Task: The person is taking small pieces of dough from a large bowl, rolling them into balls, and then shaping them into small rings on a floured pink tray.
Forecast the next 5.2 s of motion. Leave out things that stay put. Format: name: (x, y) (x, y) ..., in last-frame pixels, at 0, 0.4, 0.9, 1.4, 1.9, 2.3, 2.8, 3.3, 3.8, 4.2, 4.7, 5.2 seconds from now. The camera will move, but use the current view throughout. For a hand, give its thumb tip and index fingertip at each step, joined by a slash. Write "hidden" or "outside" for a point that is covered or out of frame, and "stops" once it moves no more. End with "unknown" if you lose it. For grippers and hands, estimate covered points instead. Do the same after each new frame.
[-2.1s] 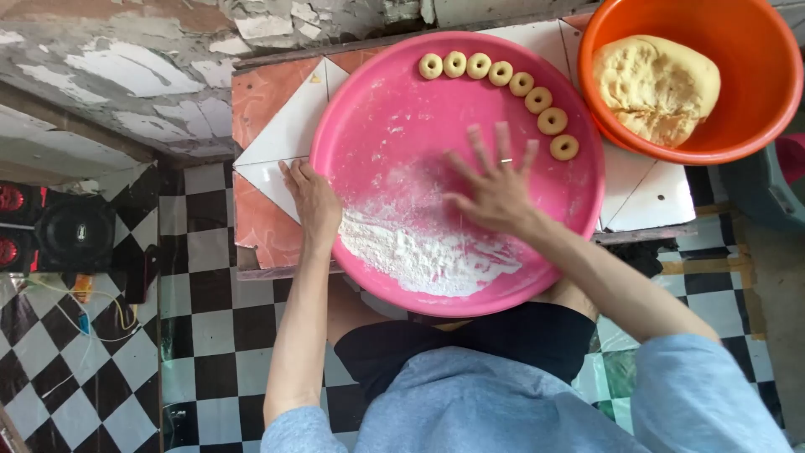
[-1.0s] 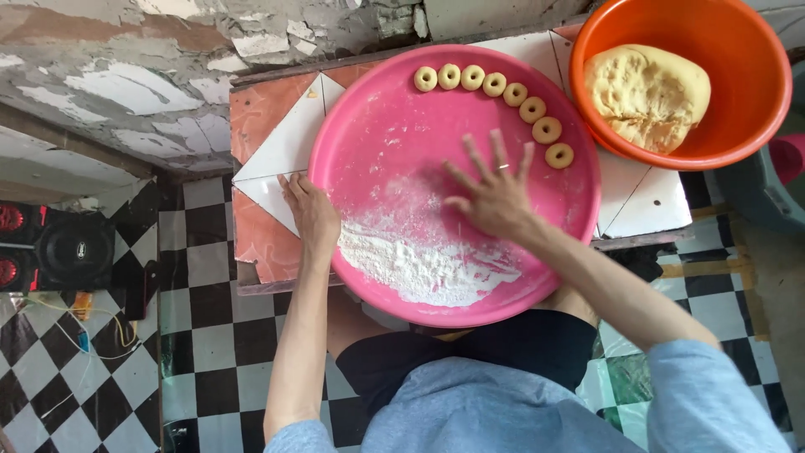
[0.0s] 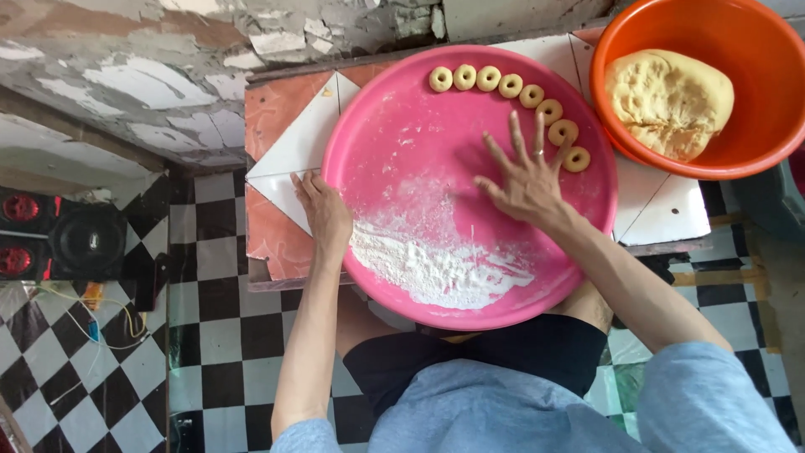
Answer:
right hand: (474, 176)/(484, 138) (459, 153)/(464, 113) (435, 165)/(439, 126) (432, 168)/(436, 127) (427, 193)/(424, 153) (456, 217)/(457, 171) (478, 196)/(487, 153) (486, 176)/(497, 139) (476, 169)/(483, 128) (452, 162)/(458, 120) (446, 162)/(452, 111) (444, 169)/(448, 129)

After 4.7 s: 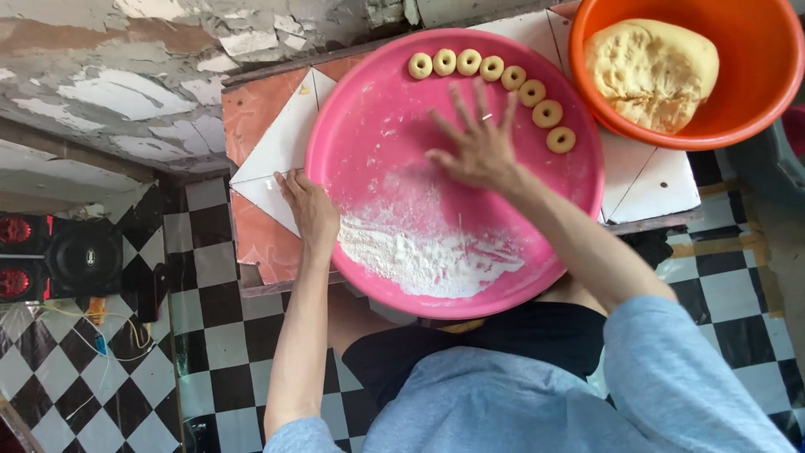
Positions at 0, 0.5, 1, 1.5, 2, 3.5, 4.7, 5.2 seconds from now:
right hand: (428, 155)/(431, 103) (426, 162)/(429, 122) (424, 187)/(419, 146) (428, 200)/(422, 159) (436, 209)/(432, 167) (457, 151)/(465, 118) (454, 160)/(454, 119) (427, 139)/(428, 92)

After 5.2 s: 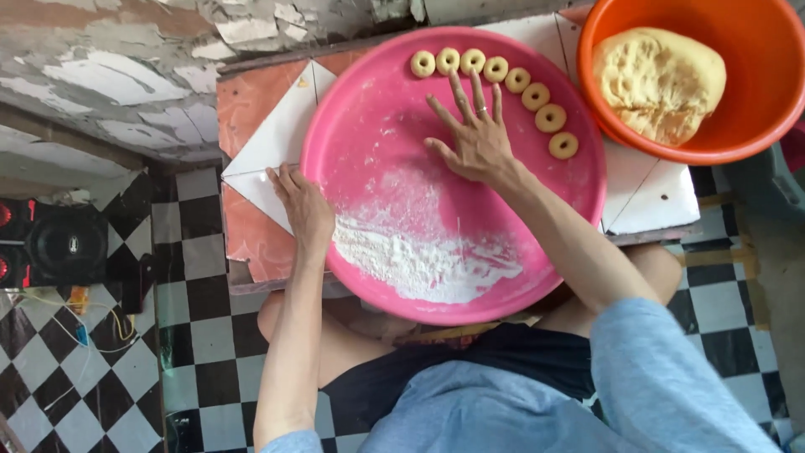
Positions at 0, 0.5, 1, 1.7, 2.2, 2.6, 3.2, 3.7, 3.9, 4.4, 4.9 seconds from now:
left hand: (313, 192)/(299, 171) (315, 191)/(297, 173) (321, 197)/(298, 173) stops
right hand: (426, 142)/(429, 94) (434, 163)/(440, 122) (433, 212)/(422, 175) (426, 175)/(420, 130) (430, 188)/(422, 145) (444, 209)/(437, 164) (429, 198)/(422, 155) (424, 203)/(413, 162) (438, 169)/(438, 126) (431, 174)/(429, 130) (423, 181)/(421, 140)

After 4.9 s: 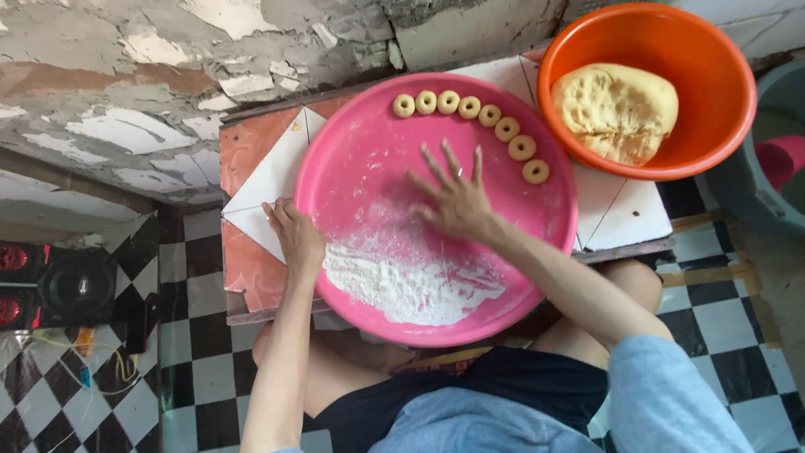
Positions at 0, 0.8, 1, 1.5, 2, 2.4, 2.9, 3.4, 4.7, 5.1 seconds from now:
right hand: (409, 210)/(406, 171) (443, 212)/(444, 170) (405, 224)/(398, 182) (407, 219)/(403, 181) (408, 225)/(398, 190) (440, 230)/(431, 187) (437, 234)/(428, 186) (439, 249)/(431, 202) (408, 189)/(408, 145) (403, 225)/(396, 186)

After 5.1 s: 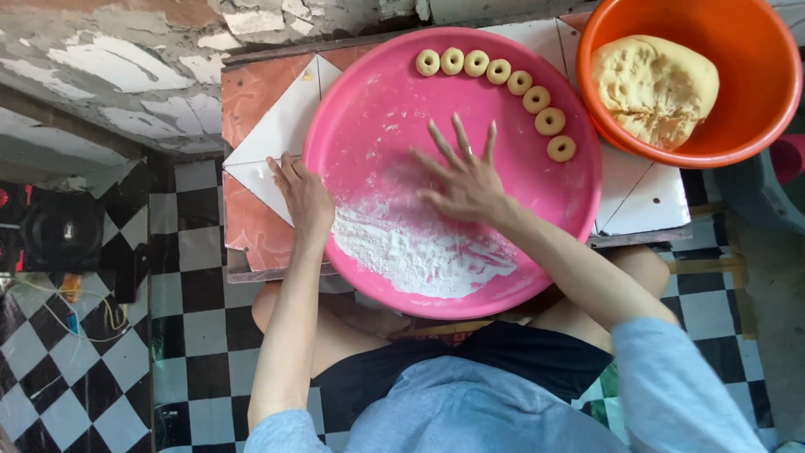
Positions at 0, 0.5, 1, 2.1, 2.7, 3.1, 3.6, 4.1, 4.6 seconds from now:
right hand: (416, 193)/(410, 151) (426, 200)/(420, 156) (435, 204)/(427, 161) (432, 206)/(420, 164) (423, 192)/(411, 153) (456, 203)/(453, 155) (457, 207)/(451, 155) (464, 196)/(461, 148) (464, 170)/(469, 125)

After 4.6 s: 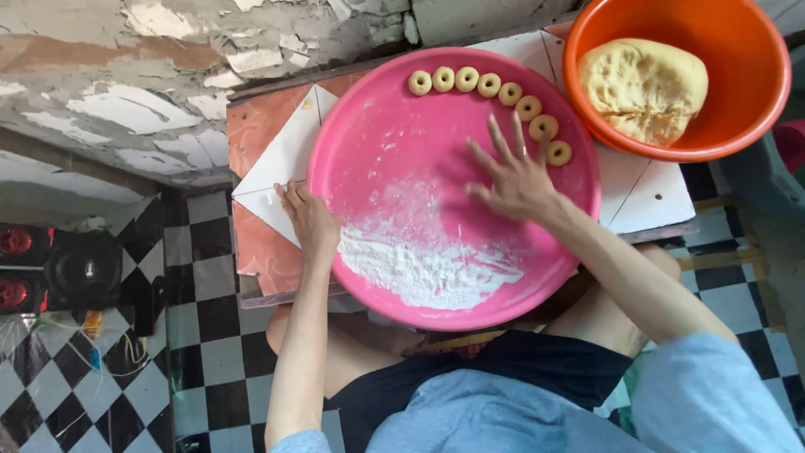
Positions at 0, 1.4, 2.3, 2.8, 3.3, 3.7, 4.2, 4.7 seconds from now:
right hand: (463, 187)/(466, 143) (420, 195)/(411, 153) (442, 224)/(433, 180) (463, 224)/(461, 176) (482, 206)/(475, 163) (454, 171)/(453, 131) (431, 160)/(430, 119) (437, 164)/(437, 126)

